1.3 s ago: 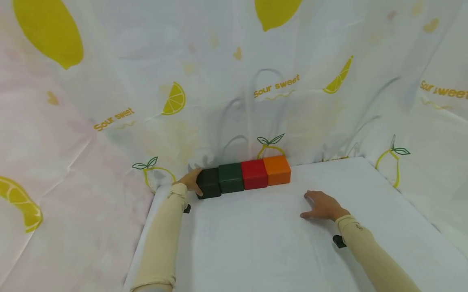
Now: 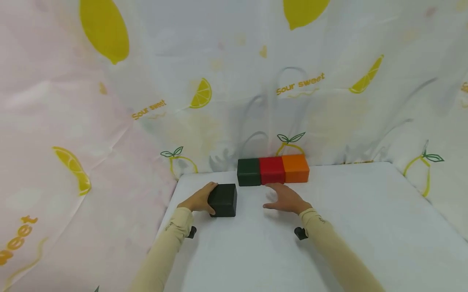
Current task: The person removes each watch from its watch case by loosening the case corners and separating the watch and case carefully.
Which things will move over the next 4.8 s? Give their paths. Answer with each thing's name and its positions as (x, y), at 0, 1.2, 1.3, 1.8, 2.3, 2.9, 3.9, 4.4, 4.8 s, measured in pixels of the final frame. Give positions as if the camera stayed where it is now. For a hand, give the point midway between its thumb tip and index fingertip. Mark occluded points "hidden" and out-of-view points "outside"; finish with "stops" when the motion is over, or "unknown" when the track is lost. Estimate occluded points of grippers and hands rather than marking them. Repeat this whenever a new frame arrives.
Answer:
black watch box: (223, 200) (220, 201) (220, 200) (218, 199) (218, 197) (217, 193) (219, 189) stops
right hand: (261, 197) (222, 201) (222, 201) (222, 195) (223, 181) (227, 176) (234, 188) (235, 189) (230, 193)

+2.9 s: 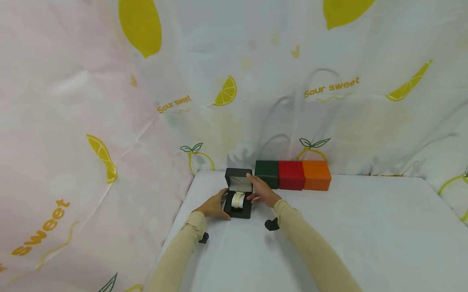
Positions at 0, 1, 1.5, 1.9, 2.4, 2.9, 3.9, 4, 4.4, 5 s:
cream strap watch: (238, 200) (239, 199) (238, 201) (238, 200) (240, 201) (245, 199) (254, 217) (256, 219) (255, 220) (260, 213)
left hand: (226, 204) (232, 202) (232, 203) (231, 201) (232, 204) (236, 201) (233, 204) stops
right hand: (246, 176) (252, 189) (253, 191) (248, 195) (237, 203) (236, 200) (245, 206) (247, 206) (247, 210) (257, 203)

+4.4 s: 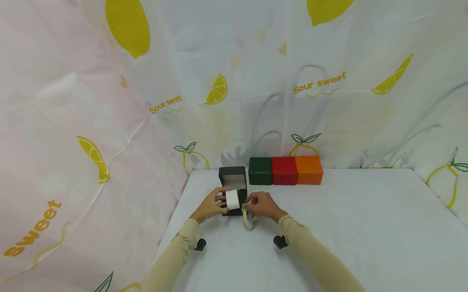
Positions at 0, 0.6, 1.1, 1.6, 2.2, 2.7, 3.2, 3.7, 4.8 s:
cream strap watch: (249, 216) (254, 209) (254, 206) (255, 206) (255, 205) (255, 205) (255, 205) (260, 208) hidden
left hand: (225, 200) (226, 200) (225, 200) (225, 201) (228, 202) (225, 201) (250, 208) (260, 209) (255, 210)
right hand: (241, 206) (251, 200) (252, 200) (254, 202) (256, 197) (258, 195) (257, 194) (261, 193) (253, 180)

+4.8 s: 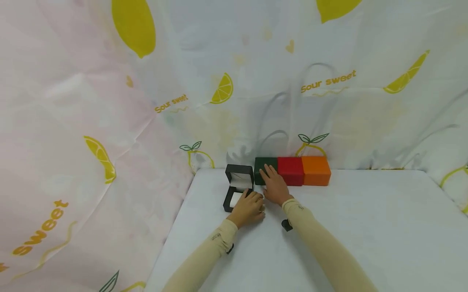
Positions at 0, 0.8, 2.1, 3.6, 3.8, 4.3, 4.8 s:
black watch box: (238, 188) (238, 188) (237, 185) (226, 188) stops
cream strap watch: hidden hidden (255, 197) hidden hidden (243, 195) (243, 195)
left hand: (260, 211) (258, 209) (246, 195) (245, 192) (254, 189) (262, 208) (256, 209)
right hand: (259, 180) (261, 185) (261, 174) stops

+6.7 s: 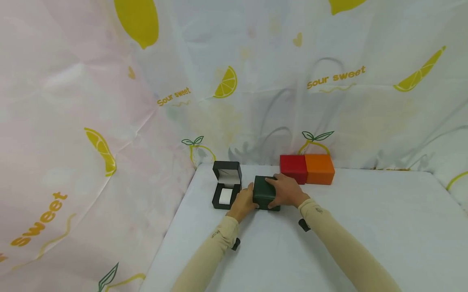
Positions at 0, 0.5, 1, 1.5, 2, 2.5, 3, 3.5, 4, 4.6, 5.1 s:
left hand: (252, 196) (252, 203) (252, 205) (253, 206) (254, 208) (255, 207) (261, 197) stops
right hand: (263, 194) (263, 193) (263, 187) (266, 172) (264, 164) (266, 162) (274, 170) (264, 194) (261, 197) stops

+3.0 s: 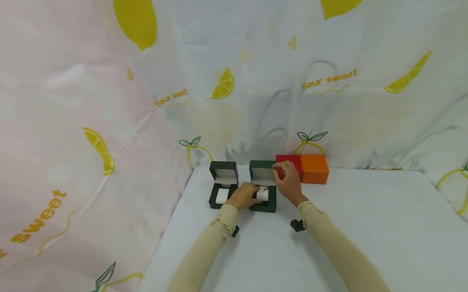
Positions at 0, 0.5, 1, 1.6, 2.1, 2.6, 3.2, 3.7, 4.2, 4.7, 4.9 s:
pink strap watch: (263, 193) (263, 197) (263, 197) (264, 196) (263, 195) (264, 194) (266, 193) (268, 195) (271, 195) stops
right hand: (270, 170) (261, 193) (257, 196) (256, 198) (256, 196) (255, 195) (259, 195) (260, 196) (262, 196) stops

